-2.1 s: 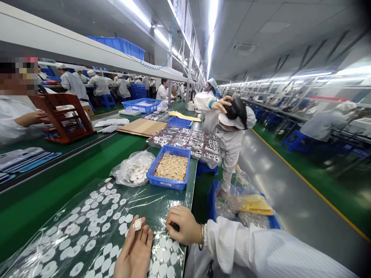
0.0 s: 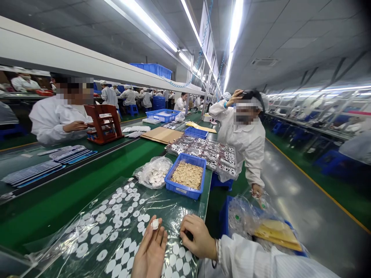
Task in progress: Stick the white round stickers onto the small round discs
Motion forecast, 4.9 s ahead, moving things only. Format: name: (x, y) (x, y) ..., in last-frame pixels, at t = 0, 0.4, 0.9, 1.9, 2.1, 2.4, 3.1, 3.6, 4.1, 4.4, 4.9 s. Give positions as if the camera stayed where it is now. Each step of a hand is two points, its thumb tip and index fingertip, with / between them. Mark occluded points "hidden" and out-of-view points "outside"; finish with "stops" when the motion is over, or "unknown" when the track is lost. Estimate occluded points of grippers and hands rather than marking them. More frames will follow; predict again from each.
small round white disc: (155, 224) (156, 222) (156, 226) outside outside outside (162, 266) (172, 264) (190, 263) (193, 265) (193, 265)
white round sticker: hidden hidden hidden hidden hidden hidden outside outside (197, 262) stops
left hand: (151, 228)/(152, 215) (152, 229)/(151, 215) (154, 229)/(153, 219) outside outside outside (159, 272)/(156, 259) (169, 272)/(164, 262) (190, 268)/(182, 253) (194, 268)/(184, 252) (194, 268)/(186, 253)
right hand: (183, 232)/(183, 236) (183, 232)/(184, 238) (183, 233)/(185, 241) (189, 246)/(189, 242) (193, 251)/(190, 248) (185, 251)/(180, 248) outside outside (199, 262)/(195, 261) stops

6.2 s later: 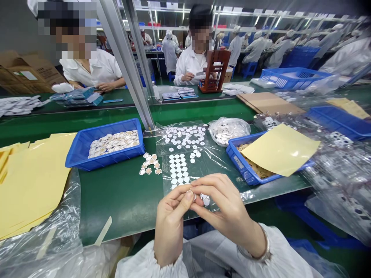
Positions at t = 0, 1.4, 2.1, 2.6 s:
small round white disc: hidden hidden (174, 187) (190, 188)
brown round backing paper: hidden hidden (174, 188) (190, 189)
left hand: (195, 190)/(199, 189) (157, 171)/(158, 171) (174, 182)/(178, 181) (190, 190)/(193, 186)
right hand: (193, 200)/(191, 192) (202, 191)/(199, 189) (186, 192)/(181, 184) (192, 186)/(191, 183)

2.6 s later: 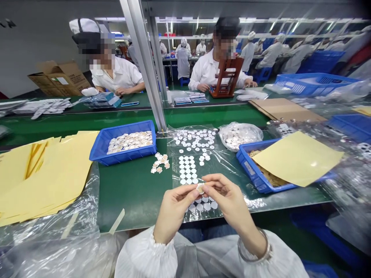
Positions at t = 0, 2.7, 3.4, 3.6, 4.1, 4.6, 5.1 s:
yellow paper sheet: (299, 158) (24, 191) (60, 177) stops
small round white disc: (201, 188) (52, 274) (169, 192) (183, 191) (204, 190) (208, 195) (210, 197)
brown round backing paper: (201, 188) (53, 276) hidden hidden hidden hidden hidden
left hand: (201, 189)/(204, 186) (44, 276)/(59, 253) (168, 194)/(170, 186) (185, 191)/(184, 184) (206, 191)/(205, 183) (211, 198)/(209, 188) (211, 197)/(210, 189)
right hand: (203, 186)/(201, 183) (64, 200)/(65, 192) (177, 193)/(170, 194) (190, 190)/(187, 192) (212, 189)/(209, 190) (216, 194)/(213, 195) (215, 195)/(216, 202)

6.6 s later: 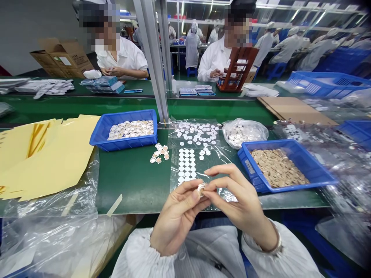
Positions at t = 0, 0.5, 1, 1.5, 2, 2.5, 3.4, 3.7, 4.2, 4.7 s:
small round white disc: (201, 188) (199, 189) (175, 186) (189, 190) (188, 190) (186, 176) (199, 194) (200, 193) (202, 191) (204, 191)
white round sticker: hidden hidden hidden (209, 192) (210, 184) (190, 202) (202, 195) (203, 195) (202, 192) (205, 192)
left hand: (201, 191)/(200, 183) (199, 189)/(199, 182) (174, 186)/(176, 180) (187, 191)/(188, 185) (186, 190)/(187, 184) (182, 176)/(181, 172) (197, 193)/(199, 186) (199, 192)/(200, 186) (199, 188)/(203, 183) (201, 183)/(210, 181)

